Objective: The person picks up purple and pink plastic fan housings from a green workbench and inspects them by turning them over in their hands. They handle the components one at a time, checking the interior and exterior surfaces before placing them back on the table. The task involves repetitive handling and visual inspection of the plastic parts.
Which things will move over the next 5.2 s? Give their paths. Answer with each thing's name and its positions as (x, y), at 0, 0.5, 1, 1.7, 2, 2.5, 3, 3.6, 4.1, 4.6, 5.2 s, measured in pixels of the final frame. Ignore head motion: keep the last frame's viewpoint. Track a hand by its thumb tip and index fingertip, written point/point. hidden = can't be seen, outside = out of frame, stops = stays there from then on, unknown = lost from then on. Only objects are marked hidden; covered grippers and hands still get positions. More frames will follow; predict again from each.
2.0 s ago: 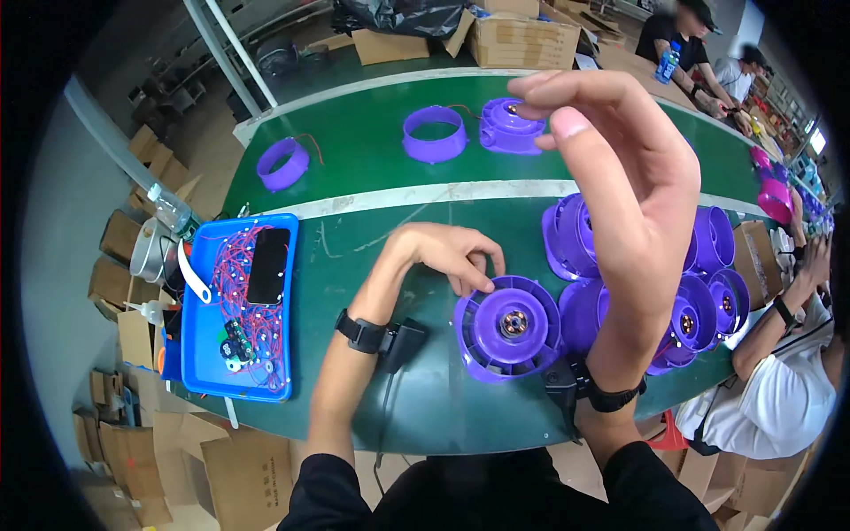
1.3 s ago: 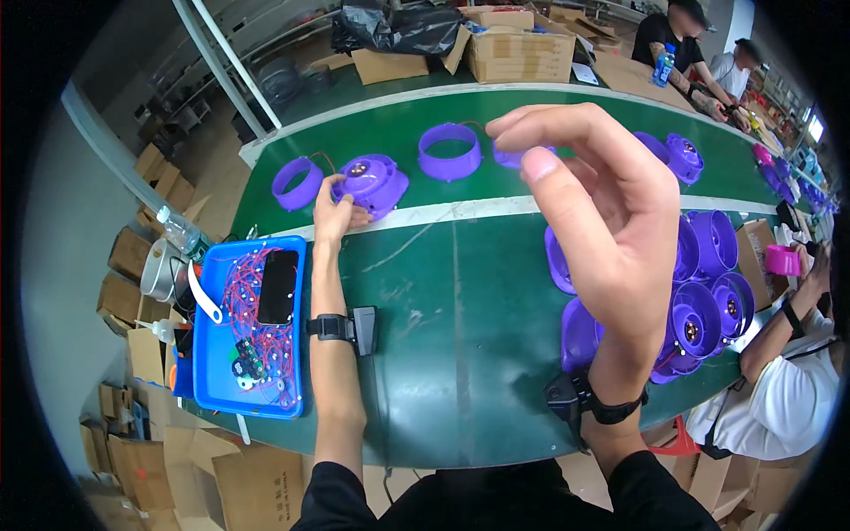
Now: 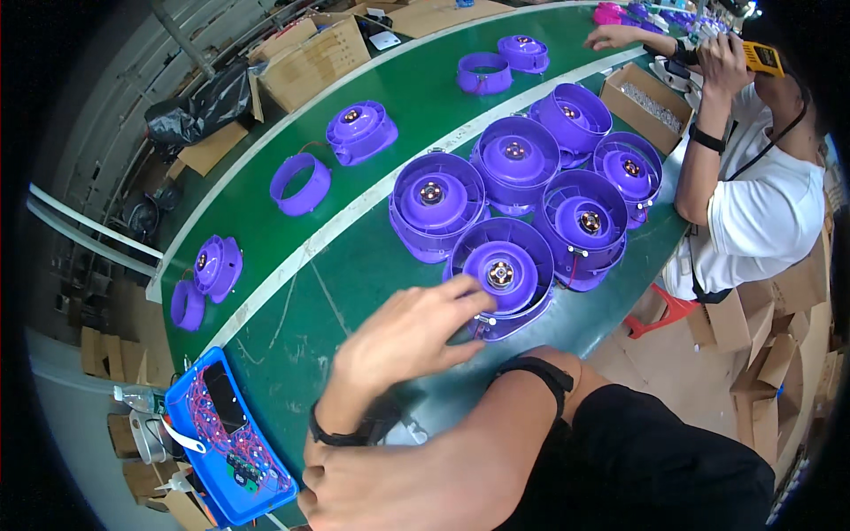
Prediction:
purple ring housing with wire: (501, 267) (399, 331) (234, 257) (290, 216) (283, 227) (312, 253) (250, 235) (215, 218) (204, 254) (158, 262) (158, 284)
purple fan base with motor: (499, 284) (425, 342) (403, 353) stops
left hand: (474, 342)/(487, 307) (385, 397)/(379, 378) (183, 352)/(189, 346) (250, 306)/(212, 299) (190, 306)/(201, 315) (274, 359)/(194, 219) (248, 334)/(167, 214) (191, 303)/(118, 247) (122, 318)/(132, 247) (159, 302)/(108, 260) (181, 288)/(120, 244)
right hand: outside outside/(376, 520) (200, 258)/(173, 184) (225, 161)/(207, 152) (199, 261)/(198, 153) (253, 328)/(185, 235) (204, 315)/(161, 154) (196, 283)/(216, 112) (201, 311)/(204, 101) (184, 270)/(216, 112) (185, 289)/(203, 124)

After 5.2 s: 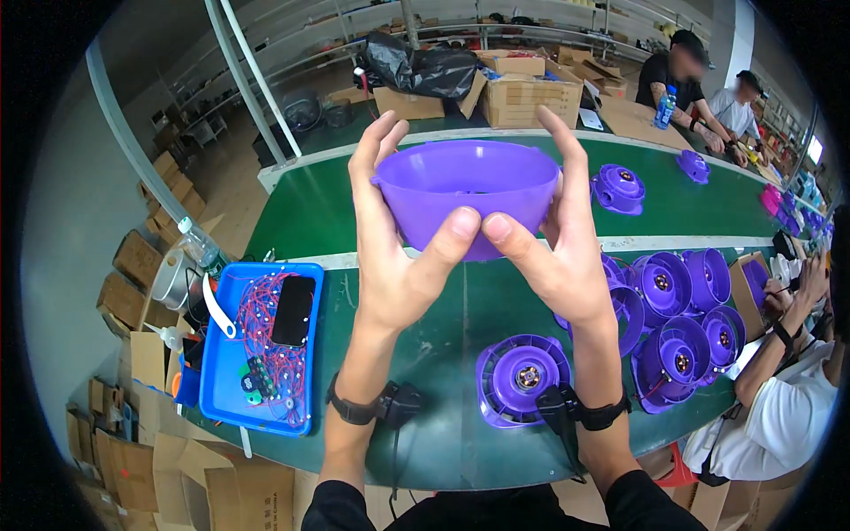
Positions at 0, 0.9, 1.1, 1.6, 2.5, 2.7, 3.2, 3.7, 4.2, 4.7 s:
purple ring housing with wire: (466, 196) (489, 188) (472, 194) (458, 194) (461, 205) (382, 205) (311, 212) (334, 203) stops
purple fan base with motor: (523, 380) (523, 380) (523, 380) (523, 380) (523, 380) (523, 380) (523, 380) (523, 380) (470, 299) (365, 207)
left hand: (478, 217)/(385, 121) (437, 182)/(409, 127) (467, 202)/(408, 136) (393, 169)/(395, 138) (382, 162)/(404, 155) (334, 172)/(348, 178) (312, 215)/(301, 221) (509, 331)/(523, 307) (440, 279)/(431, 264) (355, 224)/(324, 220)
right hand: (482, 221)/(542, 116) (527, 172)/(547, 126) (494, 197)/(516, 141) (482, 210)/(508, 138) (548, 169)/(516, 157) (535, 181)/(525, 159) (532, 190)/(520, 169) (528, 186)/(513, 164) (536, 194)/(520, 160) (530, 204)/(512, 173)

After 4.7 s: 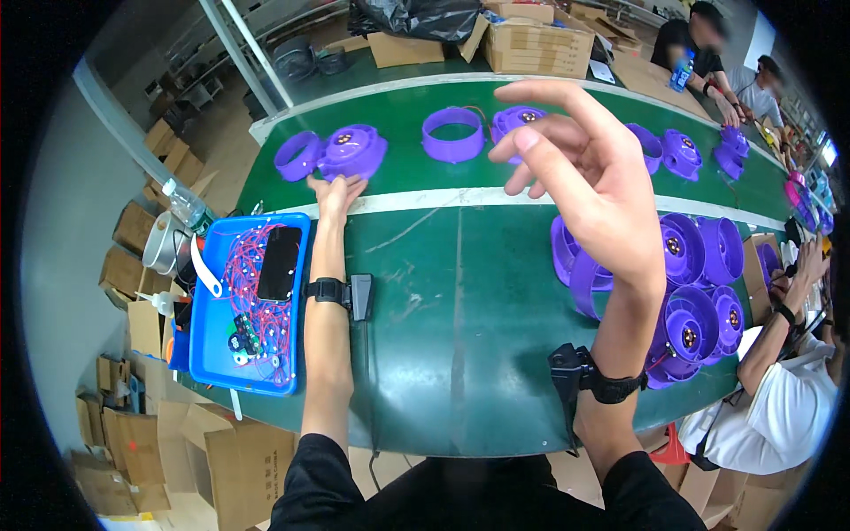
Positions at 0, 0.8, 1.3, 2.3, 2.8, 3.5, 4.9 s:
purple ring housing with wire: (592, 284) (636, 268) (541, 248) (561, 62) outside outside (586, 30)
purple fan base with motor: (570, 247) (570, 247) (520, 264) (479, 295) stops
left hand: (343, 171)/(311, 169) (596, 241)/(606, 198) (498, 235)/(525, 231) (486, 126)/(468, 41) (546, 125)/outside (497, 91)/(428, 26) (463, 69)/(436, 29)
right hand: (524, 135)/(504, 99) (430, 347)/(433, 322) (433, 333)/(436, 307) (554, 103)/(575, 57) (516, 163)/(584, 34) (657, 89)/(614, 35) (663, 83)/(620, 40)

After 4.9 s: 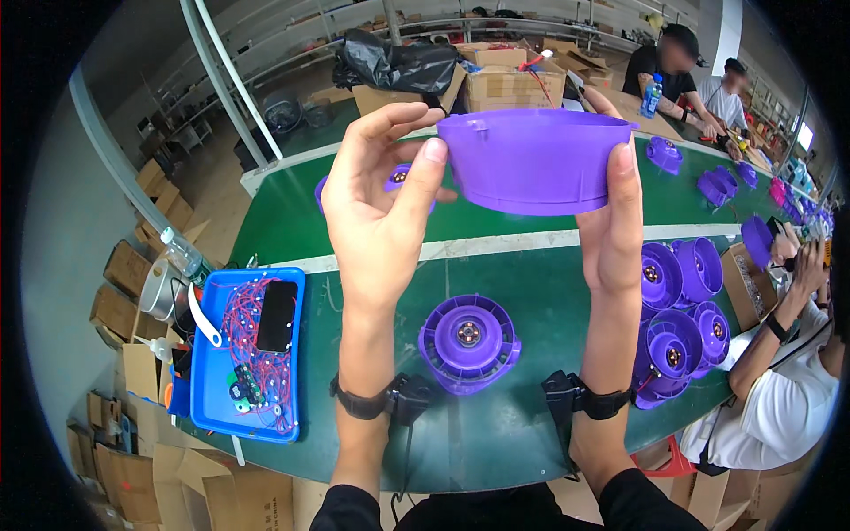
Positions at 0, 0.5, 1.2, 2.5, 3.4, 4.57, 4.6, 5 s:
purple ring housing with wire: (535, 162) (495, 163) (527, 150) (512, 160) (486, 152) (389, 198) (398, 196) (372, 191)
left hand: (446, 147)/(422, 106) (472, 157)/(427, 97) (516, 214)/(474, 104) (485, 215)/(430, 112) (487, 163)/(432, 116) (494, 234)/(490, 176) (496, 233)/(493, 175) (515, 245)/(507, 131)
right hand: (621, 141)/(585, 96) (534, 169)/(565, 100) (637, 140)/(578, 111) (580, 170)/(554, 106) (542, 153)/(552, 108) (494, 196)/(529, 128) (489, 199)/(526, 130) (534, 163)/(547, 164)

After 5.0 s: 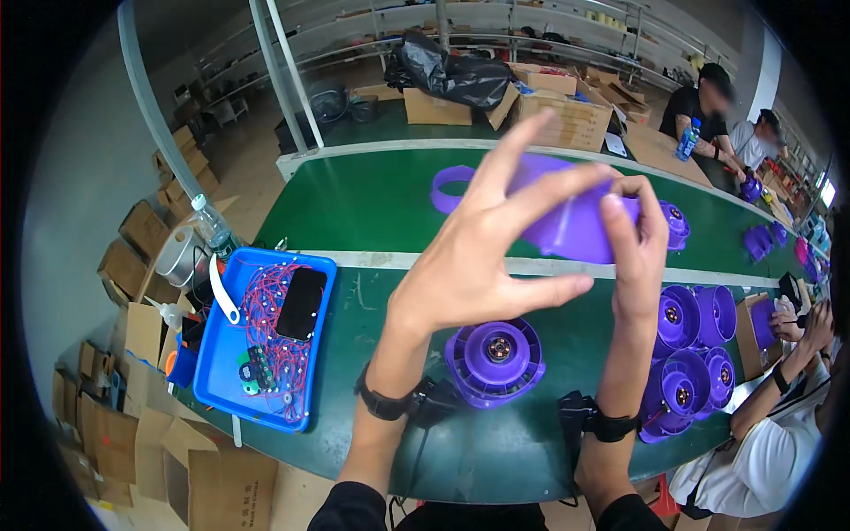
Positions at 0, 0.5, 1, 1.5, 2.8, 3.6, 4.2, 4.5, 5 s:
purple ring housing with wire: (571, 210) (556, 216) (557, 215) (478, 233) (342, 229) (342, 229) (376, 223) (412, 212) (412, 212)
purple fan base with motor: (495, 358) (495, 358) (495, 358) (495, 358) (506, 314) (366, 199) (366, 199) (372, 198) (449, 193)
left hand: (571, 270)/(584, 164) (585, 222)/(549, 136) (555, 239)/(556, 174) (481, 230)/(462, 237) (499, 278)/(497, 275) (384, 222)/(384, 215) (343, 224)/(319, 216) (363, 221)/(357, 207) (620, 319)/(642, 301)
right hand: (597, 197)/(604, 199) (609, 213)/(606, 154) (636, 200)/(614, 154) (536, 247)/(542, 199) (517, 298)/(504, 253) (512, 304)/(501, 259) (498, 314)/(490, 274) (498, 310)/(491, 270) (513, 352)/(505, 336)

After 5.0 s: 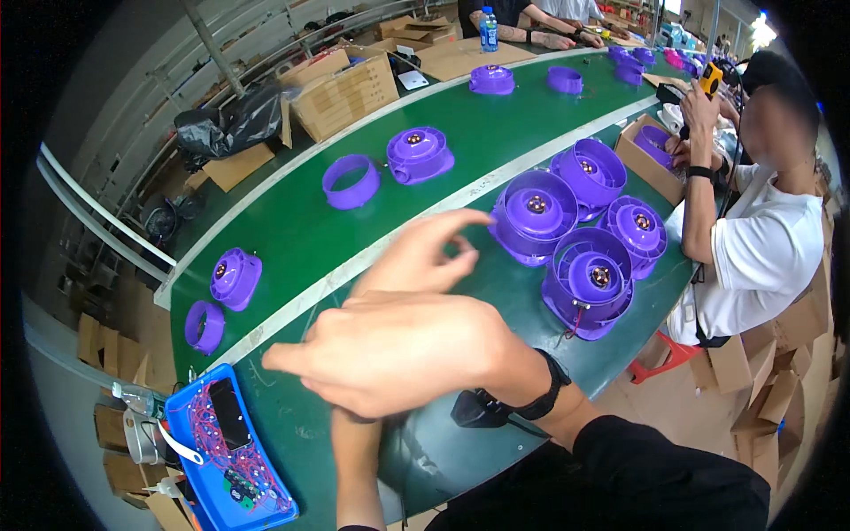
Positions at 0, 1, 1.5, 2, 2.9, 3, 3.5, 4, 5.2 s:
purple ring housing with wire: (538, 206) (273, 235) (293, 255) (296, 208) (293, 214) (289, 215) (295, 220) (321, 214) (372, 191)
left hand: (469, 253)/(483, 220) (299, 293)/(301, 274) (291, 301)/(279, 243) (279, 201)/(251, 172) (216, 215)/(256, 178) (212, 215)/(254, 180) (214, 213)/(254, 174) (214, 214)/(244, 184) (254, 219)/(255, 212)
right hand: (331, 384)/(322, 371) (273, 298)/(231, 259) (326, 251)/(306, 157) (298, 215)/(323, 159) (313, 149)/(314, 140) (317, 145)/(313, 143) (327, 143)/(311, 138) (383, 114)/(341, 130) (429, 98)/(375, 119)

